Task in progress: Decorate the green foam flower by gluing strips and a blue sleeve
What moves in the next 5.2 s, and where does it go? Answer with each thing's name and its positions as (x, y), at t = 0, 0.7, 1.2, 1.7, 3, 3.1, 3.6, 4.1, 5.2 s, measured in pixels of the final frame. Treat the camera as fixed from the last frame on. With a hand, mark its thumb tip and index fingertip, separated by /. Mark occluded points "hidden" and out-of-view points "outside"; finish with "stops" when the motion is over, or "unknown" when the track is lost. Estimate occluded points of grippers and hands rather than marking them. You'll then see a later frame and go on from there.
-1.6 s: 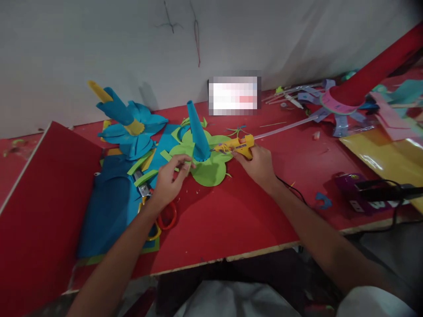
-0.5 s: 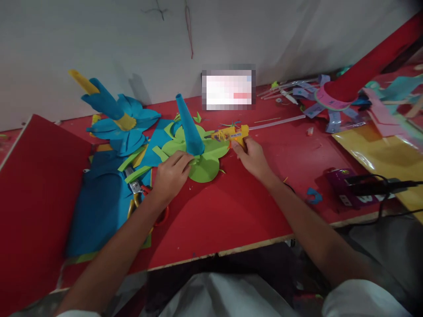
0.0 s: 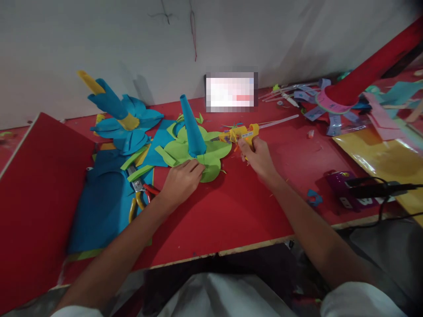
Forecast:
yellow hot glue gun: (243, 134) (237, 140) (223, 149) (221, 151) (220, 151) (222, 149) (223, 149) (224, 148) (221, 150)
green foam strip: (201, 162) (206, 172) (207, 178) (208, 179) hidden hidden hidden hidden hidden
left hand: (200, 171)/(200, 174) (214, 182)/(204, 173) (203, 173)/(197, 173) (206, 175)/(199, 172) (208, 179)/(200, 170) stops
right hand: (238, 139)/(245, 151) (226, 149)/(240, 151) (218, 158)/(228, 144) (217, 158)/(226, 147) (221, 158)/(227, 149) (222, 157)/(228, 148) (223, 156)/(229, 147) (227, 156)/(230, 145) (227, 158)/(226, 148)

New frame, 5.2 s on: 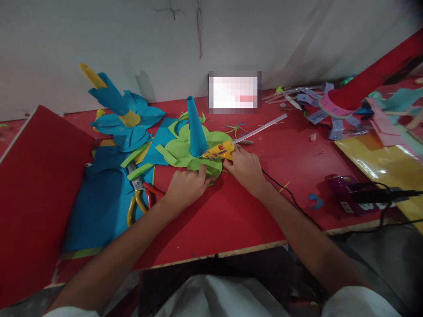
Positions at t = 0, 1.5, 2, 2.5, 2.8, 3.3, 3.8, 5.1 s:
yellow hot glue gun: (223, 151) (226, 150) (229, 149) (230, 149) (226, 150) (226, 150) (229, 148) (240, 140)
right hand: (229, 158)/(228, 148) (232, 158)/(230, 152) (237, 158)/(233, 150) (238, 157)/(234, 148) (234, 158)/(229, 149) (235, 158)/(230, 148) (235, 157)/(231, 149) (230, 151)/(235, 156)

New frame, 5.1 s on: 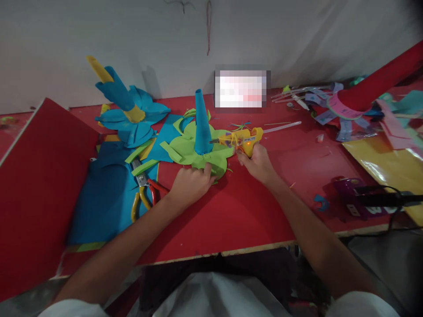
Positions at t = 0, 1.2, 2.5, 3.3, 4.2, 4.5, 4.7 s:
yellow hot glue gun: (246, 138) (231, 147) (228, 151) (228, 149) (231, 147) stops
right hand: (236, 150)/(241, 155) (232, 156)/(236, 145) (228, 158)/(232, 147) (230, 157)/(233, 146) (235, 155)/(237, 145) stops

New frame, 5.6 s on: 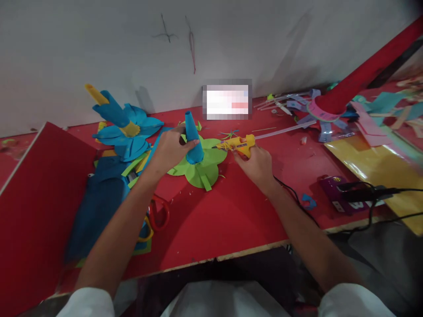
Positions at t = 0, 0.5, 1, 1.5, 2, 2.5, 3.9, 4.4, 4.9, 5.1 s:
yellow hot glue gun: (241, 144) (245, 141) (249, 140) (249, 141) (231, 153) (232, 151) (231, 152) (225, 155) stops
green foam strip: (206, 182) (215, 183) (221, 159) hidden hidden hidden hidden hidden hidden hidden
left hand: (198, 140)/(194, 136) (199, 140)/(192, 132) (196, 133)/(185, 132) (199, 142)/(189, 141) (202, 146)/(195, 140) (163, 170)/(156, 164) (148, 148)/(145, 146) (182, 163)/(183, 167) stops
right hand: (236, 151)/(243, 152) (240, 149)/(245, 151) (242, 147)/(247, 151) (242, 148)/(248, 151) (227, 161)/(233, 155) (228, 158)/(235, 154) (228, 160)/(233, 154) (229, 164)/(229, 157) (232, 164)/(230, 155) (235, 163)/(232, 154)

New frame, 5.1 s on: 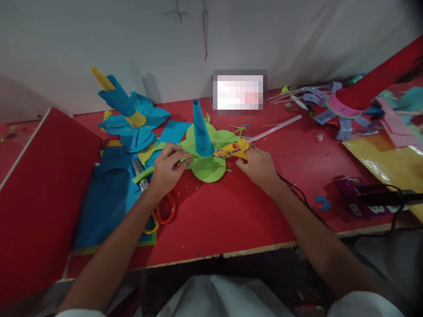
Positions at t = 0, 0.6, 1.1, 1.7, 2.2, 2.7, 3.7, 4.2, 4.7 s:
green foam strip: (186, 160) (188, 160) (188, 160) (193, 163) (203, 160) (208, 162) (210, 171) (214, 179) (215, 180)
left hand: (190, 157)/(191, 159) (190, 159)/(190, 160) (190, 160)/(191, 161) (191, 162)/(194, 162) (196, 165)/(202, 163) (203, 172)/(206, 173) (209, 176)/(207, 176) (212, 179)/(206, 170) (211, 178)/(206, 170)
right hand: (243, 158)/(241, 148) (236, 159)/(236, 151) (236, 158)/(238, 149) (239, 159)/(238, 152) (233, 159)/(236, 151) (233, 158)/(238, 150) (228, 159)/(235, 148) (229, 159)/(236, 151) (233, 158)/(238, 148)

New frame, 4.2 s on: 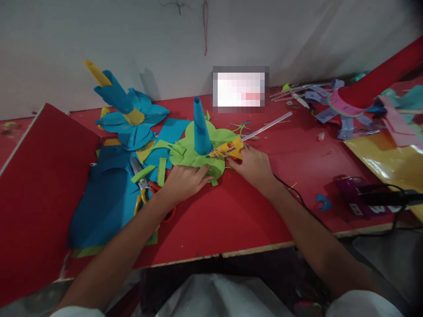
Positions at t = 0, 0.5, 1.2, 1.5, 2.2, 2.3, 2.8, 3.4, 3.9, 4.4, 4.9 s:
right hand: (229, 157)/(235, 149) (233, 157)/(238, 147) (235, 156)/(239, 146) stops

